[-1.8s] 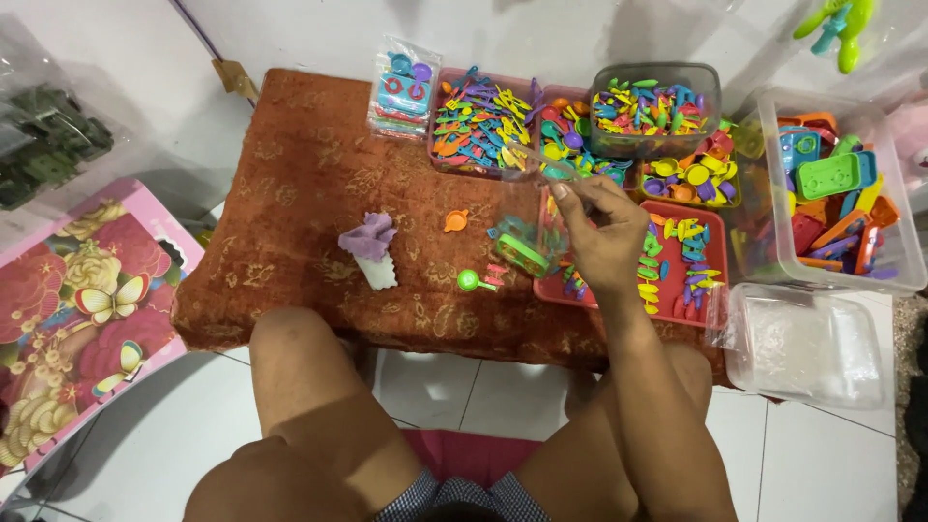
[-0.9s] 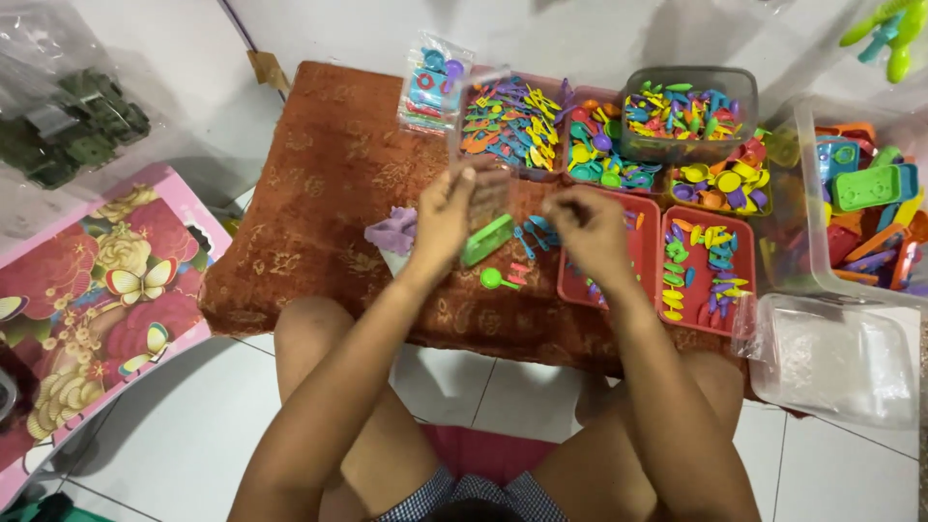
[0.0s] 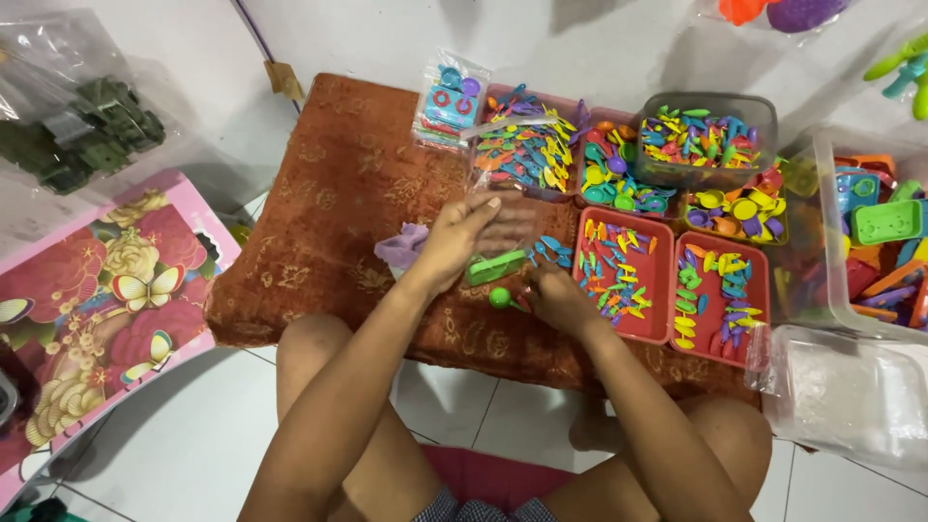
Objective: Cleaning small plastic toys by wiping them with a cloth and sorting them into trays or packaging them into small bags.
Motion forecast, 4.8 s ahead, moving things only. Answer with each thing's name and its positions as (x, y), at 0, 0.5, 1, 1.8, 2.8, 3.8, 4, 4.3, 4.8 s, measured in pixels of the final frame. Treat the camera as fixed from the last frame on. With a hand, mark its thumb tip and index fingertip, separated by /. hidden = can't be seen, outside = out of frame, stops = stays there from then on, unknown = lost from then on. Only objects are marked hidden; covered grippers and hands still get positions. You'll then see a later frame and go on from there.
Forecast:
clear plastic bag with green toy stove: (500, 212) (496, 210) (503, 218) (554, 250) (552, 242) (573, 221) (573, 215) (572, 206) (561, 206)
pair of small pink toy utensils: hidden hidden (540, 261) (613, 192) (591, 215) (554, 246) (553, 241) (545, 243) hidden
left hand: (495, 200)/(517, 191) (491, 199)/(511, 191) (503, 209)/(522, 202) (553, 252)/(561, 242) (556, 268)/(564, 230) (545, 277)/(554, 264) (544, 274)/(551, 262) (541, 265)/(545, 264) (538, 260)/(551, 248)
right hand: (524, 293)/(526, 289) (522, 298)/(525, 290) (559, 274)/(553, 265) (619, 206)/(628, 192) (605, 208)/(607, 197) (598, 217)/(604, 190) (584, 229)/(586, 209) (586, 229)/(590, 204) (565, 247)/(571, 217)

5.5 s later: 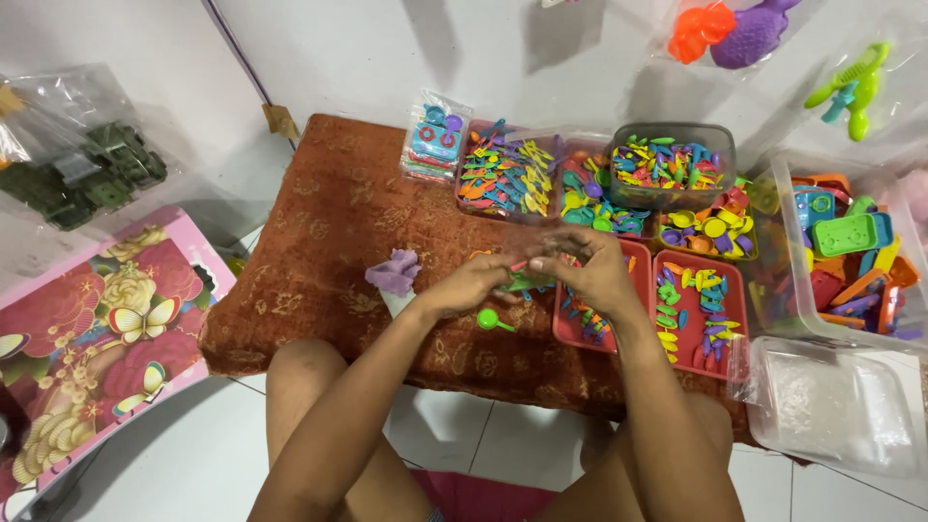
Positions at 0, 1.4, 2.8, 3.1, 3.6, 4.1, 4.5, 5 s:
clear plastic bag with green toy stove: (534, 232) (548, 229) (486, 237) (479, 233) (477, 230) (477, 232) (499, 258) (525, 274)
pair of small pink toy utensils: hidden (520, 254) hidden (477, 277) (477, 278) (474, 283) hidden hidden
pair of small blue toy utensils: hidden hidden (532, 265) (532, 265) (532, 265) (532, 259) (578, 213) (576, 215)
left hand: (508, 279)/(530, 268) (510, 265)/(516, 241) (486, 221)/(489, 216) (473, 212)/(478, 206) (475, 216)/(485, 210) (476, 219)/(486, 214) (503, 244)/(507, 243) (531, 276)/(538, 269)
right hand: (535, 267)/(543, 241) (549, 241)/(552, 227) (540, 267)/(541, 253) (542, 283)/(544, 274) (536, 284)/(539, 278) (542, 262)/(542, 256) (598, 219)/(603, 204) (589, 222)/(595, 207)

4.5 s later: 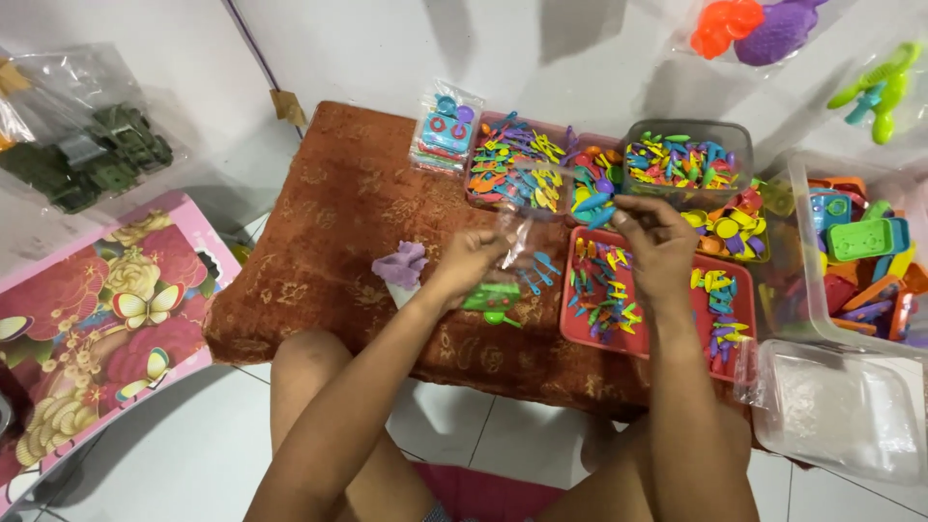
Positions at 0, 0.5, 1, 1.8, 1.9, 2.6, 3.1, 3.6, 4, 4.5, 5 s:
clear plastic bag with green toy stove: (510, 252) (538, 270) (539, 270) (536, 263) (536, 263) (558, 255) (557, 251) (555, 243) (557, 241) (556, 235) (552, 230)
pair of small pink toy utensils: hidden hidden hidden hidden hidden (544, 299) (557, 304) (559, 287) stops
pair of small blue toy utensils: (594, 209) (593, 211) (582, 219) (551, 242) (548, 240) (597, 217) (551, 255) (550, 243) (551, 248) (553, 257) (550, 264)
left hand: (516, 239)/(520, 238) (543, 272)/(550, 265) (541, 273)/(551, 263) (538, 267)/(546, 247) (537, 265)/(545, 245) (525, 300)/(543, 278) (532, 294)/(549, 277) (537, 277)/(544, 252) (533, 282)/(543, 261) (528, 271)/(552, 249) (527, 261)/(546, 241)
right hand: (615, 216)/(621, 201) (606, 219)/(613, 203) (598, 227)/(599, 213) (570, 238)/(589, 187) (562, 245)/(574, 200) (618, 219)/(616, 207) (591, 227)/(591, 199) (570, 241)/(572, 229) (573, 233)/(573, 222) (567, 234)/(569, 220) (567, 233)/(569, 214)

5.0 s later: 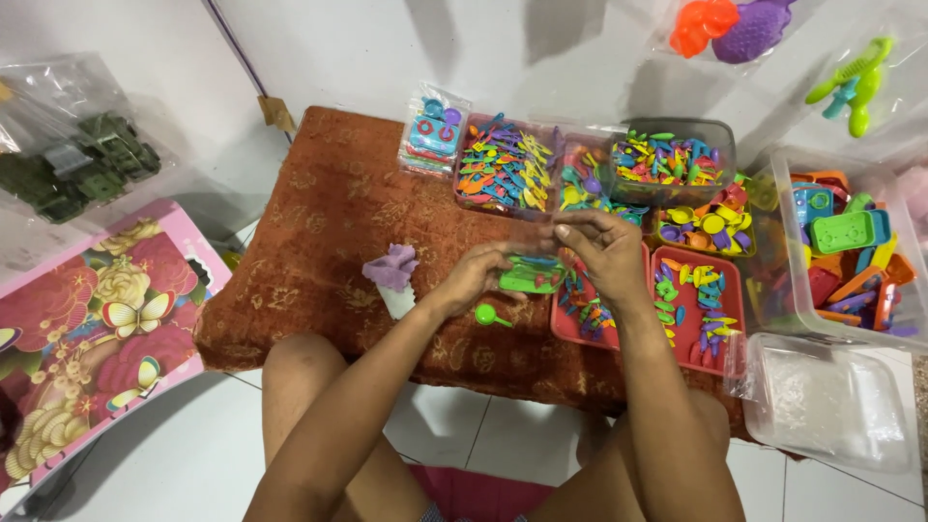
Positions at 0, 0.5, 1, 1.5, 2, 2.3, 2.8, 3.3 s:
clear plastic bag with green toy stove: (539, 229) (531, 219) (531, 216) (534, 214) (522, 205) (523, 195) (520, 192) (486, 201)
pair of small blue toy utensils: (538, 262) (534, 248) (534, 245) (535, 252) (523, 259) (524, 264) (518, 255) hidden
left hand: (516, 260)/(534, 240) (512, 255)/(530, 242) (512, 252)/(527, 238) (511, 250)/(522, 235) (503, 245)/(520, 229) (521, 252)/(524, 231) (524, 245)/(517, 228) (486, 216)/(496, 202)
right hand: (553, 231)/(555, 213) (548, 252)/(548, 228) (553, 246)/(551, 232) (547, 241)/(551, 227) (543, 258)/(542, 234) (539, 255)/(542, 237) (528, 263)/(529, 228) (526, 263)/(525, 250)

